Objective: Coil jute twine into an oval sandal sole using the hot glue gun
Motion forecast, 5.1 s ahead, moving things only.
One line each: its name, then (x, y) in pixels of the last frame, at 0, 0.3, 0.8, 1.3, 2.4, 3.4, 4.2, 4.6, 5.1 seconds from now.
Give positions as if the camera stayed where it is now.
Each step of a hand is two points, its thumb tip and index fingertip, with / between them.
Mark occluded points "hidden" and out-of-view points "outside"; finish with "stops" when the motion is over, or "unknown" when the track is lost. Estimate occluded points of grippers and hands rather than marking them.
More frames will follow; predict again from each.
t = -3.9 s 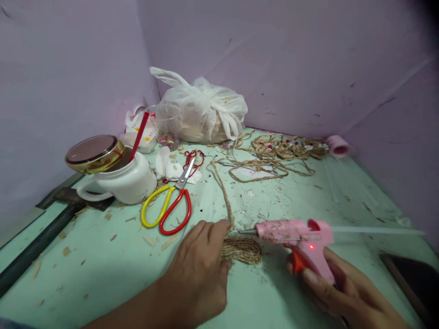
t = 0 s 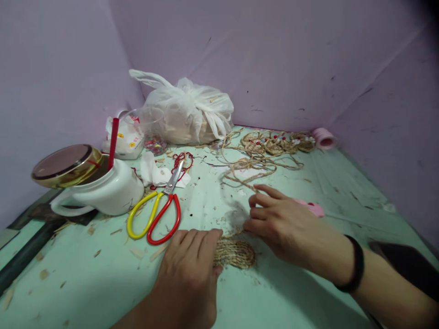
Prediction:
left hand: (212, 259)/(223, 236) (212, 258)/(223, 235) (215, 265)/(222, 251) (216, 264)/(223, 250) (219, 266)/(226, 250) (216, 260)/(220, 251) (220, 265)/(229, 248) (221, 262)/(227, 248) (218, 260)/(229, 248)
right hand: (252, 226)/(258, 240) (258, 232)/(252, 241) (259, 241)/(254, 253) (234, 266)/(228, 242) (242, 262)/(231, 248) (242, 258)/(231, 244) (242, 258)/(233, 243) (237, 262)/(236, 262) (236, 257)/(231, 262)

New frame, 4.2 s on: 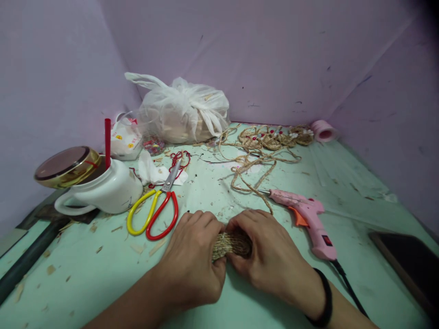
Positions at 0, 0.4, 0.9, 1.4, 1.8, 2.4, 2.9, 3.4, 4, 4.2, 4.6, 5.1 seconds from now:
pink hot glue gun: (307, 209) (307, 209) (307, 209) (307, 209) (307, 209) (307, 209) (305, 209) (309, 204) (302, 224) (295, 228) (291, 230) (284, 233)
coiled jute twine oval sole: (228, 245) (221, 246) (221, 245) (220, 242) (228, 245) (232, 249) (216, 231) (209, 219) (209, 223) (208, 223) (210, 226) (214, 230)
left hand: (216, 258)/(225, 241) (217, 255)/(223, 242) (214, 253)/(225, 242) (218, 253)/(221, 205) (225, 259)/(227, 220) (217, 262)/(226, 218) (201, 237)/(208, 197) (195, 227)/(201, 190) (192, 231)/(205, 193) (193, 233)/(206, 195) (195, 235)/(212, 197) (200, 237)/(217, 201)
right hand: (238, 251)/(229, 236) (232, 255)/(231, 255) (231, 250)/(226, 255) (231, 252)/(225, 252) (251, 246)/(245, 231) (247, 255)/(246, 245) (300, 225)/(332, 245) (306, 233)/(312, 240) (294, 249)/(281, 245) (289, 253)/(278, 247) (284, 256)/(272, 241) (277, 260)/(263, 243)

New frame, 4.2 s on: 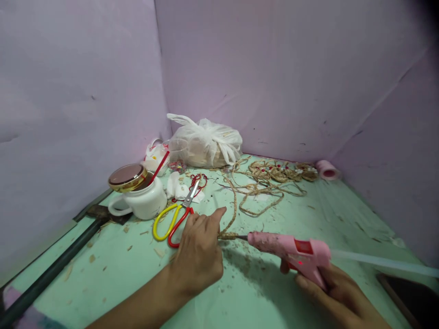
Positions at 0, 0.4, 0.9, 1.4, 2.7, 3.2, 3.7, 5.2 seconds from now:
pink hot glue gun: (300, 253) (297, 255) (291, 259) (286, 259) (299, 248) (304, 246) (309, 230) (314, 232)
coiled jute twine oval sole: (225, 236) (227, 238) (230, 242) (229, 243) (226, 234) (224, 233) (221, 240) (221, 261)
left hand: (211, 243)/(225, 211) (213, 245)/(230, 214) (217, 248)/(234, 217) (216, 247)/(234, 217) (215, 234)/(219, 209) (215, 232)/(213, 206) (214, 240)/(209, 209) (213, 261)/(207, 219)
right hand: (295, 273)/(285, 271) (290, 276)/(280, 265) (284, 280)/(272, 266) (281, 278)/(269, 262) (302, 265)/(303, 280) (308, 265)/(317, 286) (310, 245)/(311, 259) (258, 239)/(248, 252)

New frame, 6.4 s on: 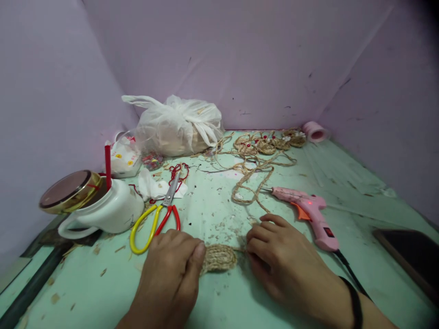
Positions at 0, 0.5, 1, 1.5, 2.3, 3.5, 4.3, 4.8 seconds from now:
coiled jute twine oval sole: (217, 258) (215, 245) (219, 252) (220, 252) (230, 260) stops
left hand: (201, 247)/(205, 255) (200, 249)/(204, 213) (207, 253)/(214, 239) (209, 252)/(213, 236) (220, 264)/(222, 247) (219, 273)/(224, 255) (218, 275)/(223, 264) (219, 273)/(224, 263)
right hand: (252, 256)/(253, 265) (259, 256)/(245, 256) (256, 253)/(250, 260) (257, 268)/(252, 275) (255, 275)/(249, 266) (252, 270)/(251, 276) (247, 269)/(244, 266) (234, 275)/(231, 256)

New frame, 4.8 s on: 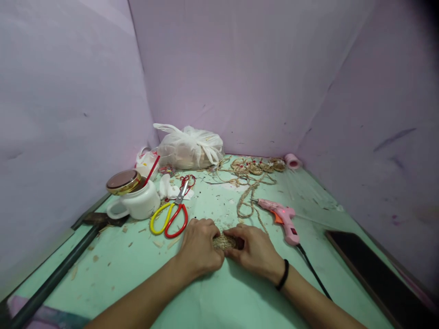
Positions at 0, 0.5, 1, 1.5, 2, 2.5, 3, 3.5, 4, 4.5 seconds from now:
coiled jute twine oval sole: (224, 243) (224, 241) (221, 242) (216, 243) (216, 241) (217, 241) (211, 219) (229, 233) (231, 241) (229, 248)
left hand: (215, 249)/(219, 244) (219, 248)/(217, 242) (216, 253)/(219, 242) (215, 248)/(220, 243) (216, 247)/(221, 245) (217, 246)/(221, 240) (207, 227)/(207, 216) (203, 210)/(204, 204) (184, 203)/(176, 220) (232, 235)/(226, 234)
right hand: (226, 251)/(224, 240) (226, 252)/(229, 235) (228, 252)/(225, 237) (225, 250)/(219, 251) (225, 249)/(219, 249) (225, 250)/(220, 243) (232, 233)/(233, 240) (235, 223)/(233, 230) (242, 218)/(250, 238) (230, 235)/(227, 230)

